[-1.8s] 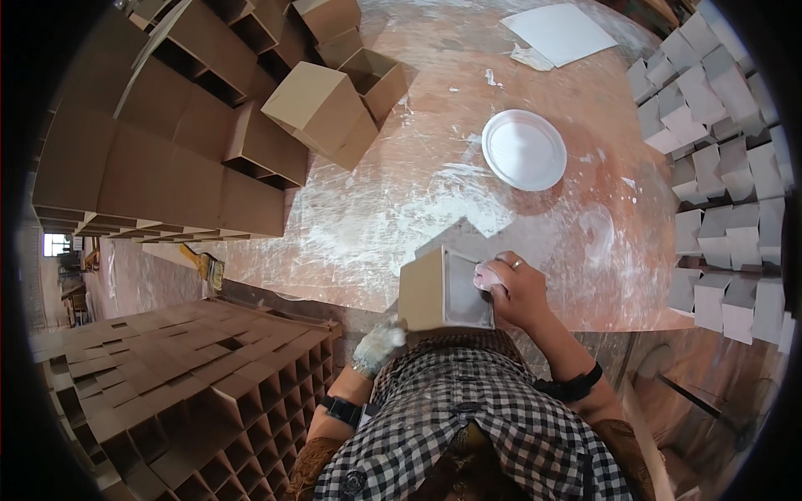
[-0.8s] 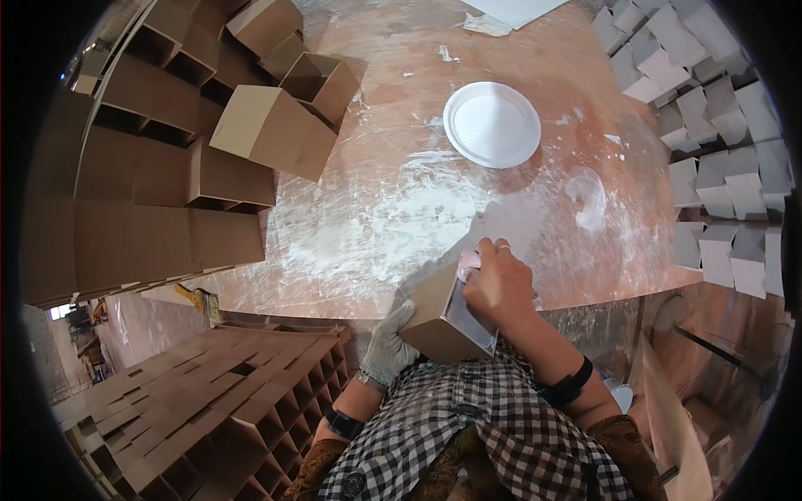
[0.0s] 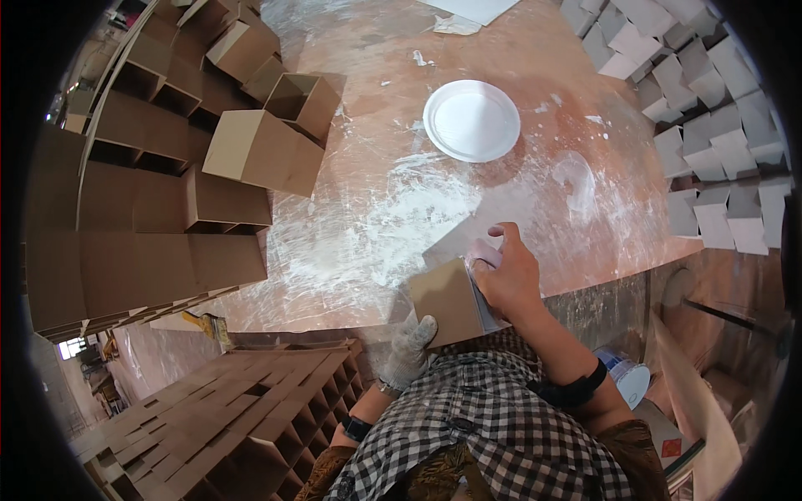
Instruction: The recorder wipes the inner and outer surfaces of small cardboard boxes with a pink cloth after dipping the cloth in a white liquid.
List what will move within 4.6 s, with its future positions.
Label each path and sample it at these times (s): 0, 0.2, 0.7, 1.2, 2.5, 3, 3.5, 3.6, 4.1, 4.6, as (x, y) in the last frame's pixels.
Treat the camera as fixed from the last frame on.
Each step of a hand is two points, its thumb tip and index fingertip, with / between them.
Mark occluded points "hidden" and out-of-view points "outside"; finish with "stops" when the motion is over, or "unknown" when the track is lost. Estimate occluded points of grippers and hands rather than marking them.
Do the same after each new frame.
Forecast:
small cardboard box: (451, 302) (468, 316) (447, 308) (424, 286) (429, 309) (413, 288) (403, 291) (404, 290) (399, 271) (394, 258)
pink cloth: (482, 256) (507, 263) (509, 276) (495, 255) (446, 262) (456, 258) (470, 272) (487, 276) (504, 276) (515, 260)
left hand: (431, 317)/(442, 295) (445, 335)/(454, 314) (401, 328)/(408, 312) (392, 317)/(396, 295) (392, 298)/(404, 290) (404, 311)/(393, 290) (351, 306)/(362, 290) (346, 303)/(364, 290) (341, 287)/(360, 276) (333, 277)/(347, 259)
right hand: (477, 260)/(495, 234) (502, 266)/(520, 248) (502, 266)/(520, 242) (488, 249)/(499, 227) (444, 270)/(452, 251) (450, 246)/(462, 240) (464, 263)/(478, 255) (477, 262)/(487, 257) (498, 257)/(502, 253) (509, 241)/(511, 237)

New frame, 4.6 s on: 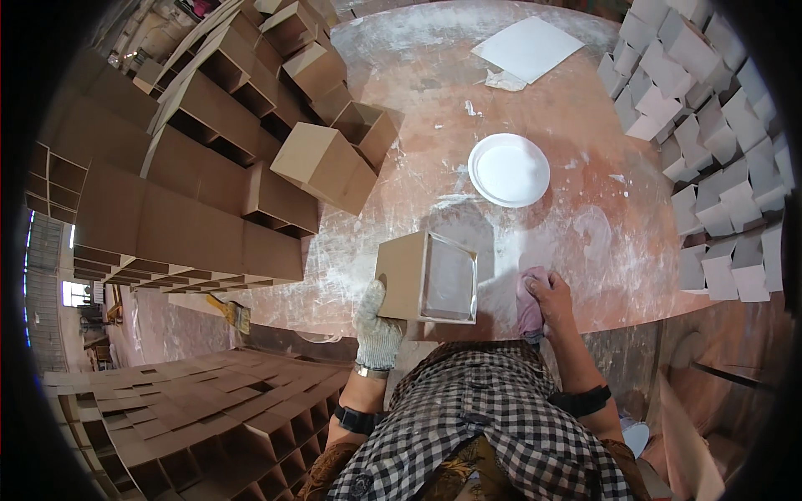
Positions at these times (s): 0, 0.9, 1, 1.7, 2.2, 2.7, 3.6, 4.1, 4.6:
small cardboard box: (426, 278) (458, 254) (462, 268) (456, 241) (447, 247) (451, 243) (465, 251) (468, 251) (473, 250)
pink cloth: (531, 298) (531, 285) (528, 278) (551, 242) (516, 190) (518, 189) (506, 252) (496, 229) (476, 202)
left hand: (370, 285)/(384, 272) (456, 258)/(456, 250) (450, 265)/(456, 259) (450, 258)/(452, 236) (402, 255)/(428, 243) (455, 264)/(451, 249) (472, 278)/(470, 265) (478, 275)/(474, 261) (483, 274)/(479, 261)
right hand: (528, 280)/(530, 277) (532, 264)/(530, 260) (532, 256)/(528, 249) (558, 223)/(549, 213) (521, 193)/(521, 184) (519, 189)/(526, 183) (513, 255)/(505, 241) (508, 233)/(493, 221) (492, 214)/(476, 199)

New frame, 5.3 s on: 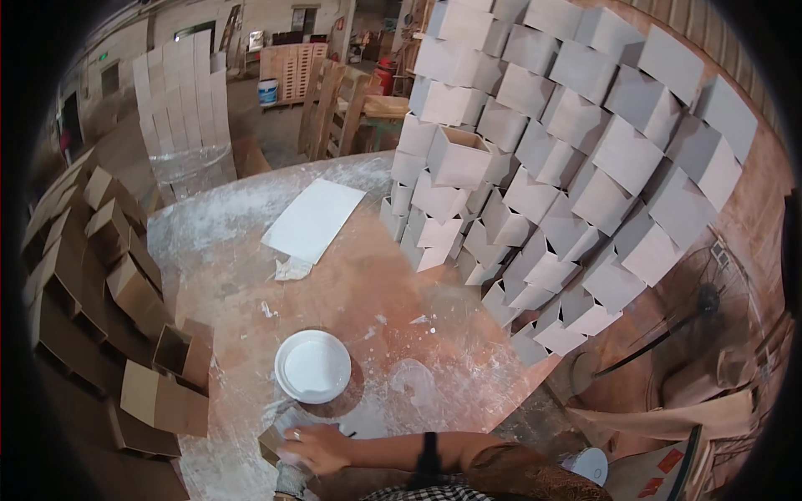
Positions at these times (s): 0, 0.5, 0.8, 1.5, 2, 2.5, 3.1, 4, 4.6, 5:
small cardboard box: (291, 438) (283, 443) hidden hidden hidden (323, 458) (334, 471) (316, 461) (331, 456) (332, 457)
pink cloth: (292, 435) hidden hidden hidden hidden (330, 444) (344, 451) (317, 481) (322, 464) (342, 490)
left hand: (317, 459)/(313, 452) (313, 434)/(309, 426) (324, 415)/(319, 406) (357, 392)/(350, 380) (340, 420)/(331, 406) (340, 476)/(334, 462) (346, 475)/(336, 457) (323, 464)/(323, 452) (339, 462)/(338, 448) (340, 471)/(336, 456)
right hand: (302, 456)/(280, 446) (269, 434)/(254, 422) (276, 442)/(264, 428) (271, 425)/(263, 401) (284, 416)/(276, 401) (338, 454)/(330, 440) (353, 458)/(338, 449) (328, 485)/(314, 472) (328, 470)/(316, 457) (361, 495)/(338, 488)

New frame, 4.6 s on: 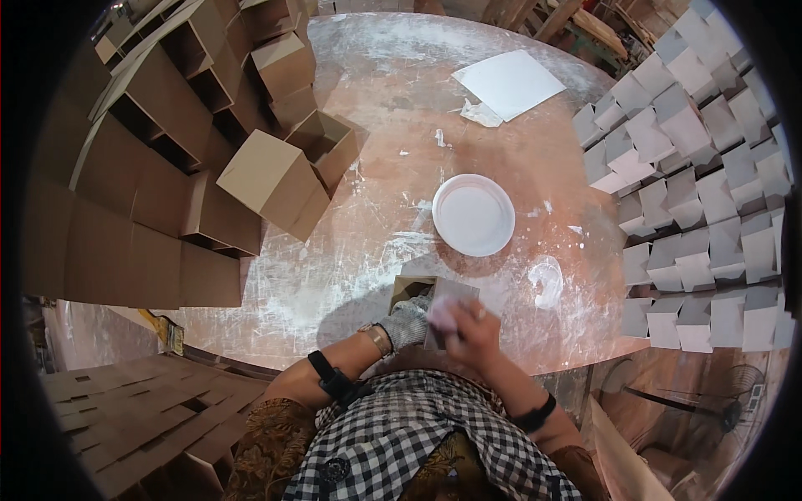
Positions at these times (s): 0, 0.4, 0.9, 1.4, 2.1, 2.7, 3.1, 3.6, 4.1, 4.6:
small cardboard box: (435, 308) (436, 309) (435, 303) (434, 307) (432, 310) (439, 311) (438, 309) (438, 307) (420, 308) (417, 302)
pink cloth: (445, 314) (443, 351) (439, 348) (471, 336) (483, 285) (446, 344) (429, 349) (430, 356) (500, 333) (477, 327)
left hand: (438, 318)/(446, 303) (435, 327)/(438, 311) (437, 319)/(439, 307) (435, 314)/(436, 305) (428, 316)/(434, 309) (439, 322)/(443, 309) (438, 323)/(442, 312) (435, 321)/(439, 307) (411, 301)/(422, 298) (400, 309)/(406, 298)
right hand: (446, 323)/(446, 305) (455, 365)/(445, 348) (448, 355)/(440, 344) (475, 340)/(475, 325) (484, 295)/(488, 279) (453, 351)/(450, 332) (444, 353)/(432, 335) (440, 373)/(430, 354) (503, 328)/(505, 310) (478, 325)/(480, 308)

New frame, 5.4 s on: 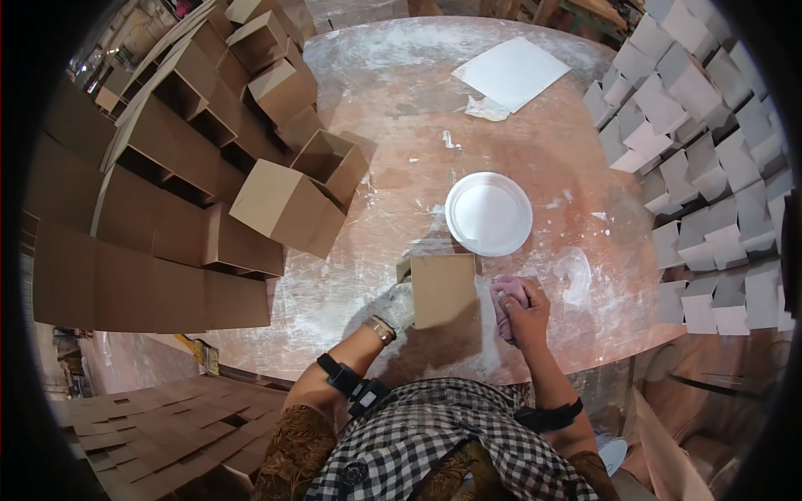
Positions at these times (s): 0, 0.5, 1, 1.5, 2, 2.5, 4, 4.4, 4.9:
small cardboard box: (440, 291) (444, 292) (449, 293) (454, 295) (457, 290) (455, 287) (466, 288) (472, 289) (461, 290)
pink cloth: (506, 303) (481, 257) (504, 235) (509, 234) (511, 288) (475, 320) (471, 243) (473, 237) (478, 247)
right hand: (507, 300)/(506, 283) (484, 277)/(482, 259) (504, 243)/(502, 231) (504, 232)/(508, 228) (510, 292)/(509, 279) (479, 316)/(477, 300) (475, 261)/(471, 247) (473, 254)/(465, 238) (481, 267)/(479, 251)

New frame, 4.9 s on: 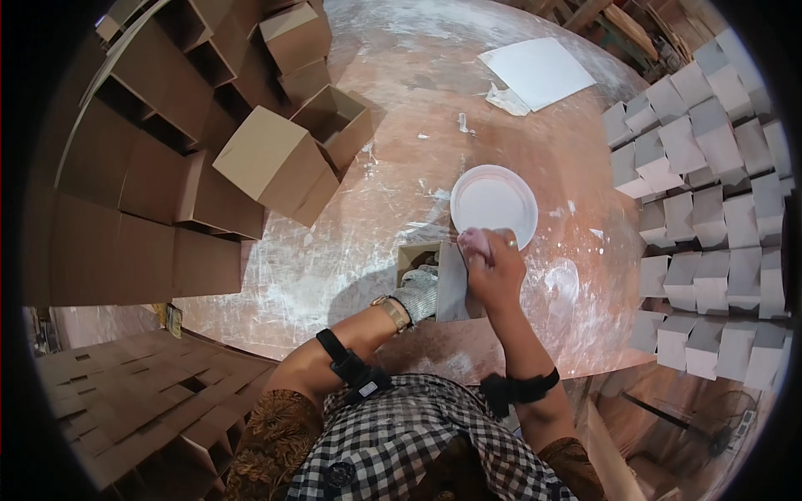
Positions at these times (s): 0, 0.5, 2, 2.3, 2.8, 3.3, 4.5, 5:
small cardboard box: (441, 281) (439, 282) (439, 280) (441, 275) (445, 277) (400, 261) (388, 286) (411, 277)
pink cloth: (472, 243) (488, 245) (467, 238) (449, 297) (455, 353) (492, 339) (477, 321) (484, 325)
left hand: (457, 287)/(454, 280) (448, 291)/(450, 276) (459, 288)/(459, 274) (456, 286)/(454, 278) (446, 288)/(444, 280) (388, 267)/(402, 254) (379, 291)/(387, 282) (403, 280)/(406, 264)
right hand: (472, 265)/(473, 247) (489, 262)/(486, 249) (474, 256)/(470, 239) (459, 300)/(454, 281) (460, 361)/(461, 346) (501, 328)/(502, 315) (480, 310)/(482, 295) (485, 310)/(487, 297)

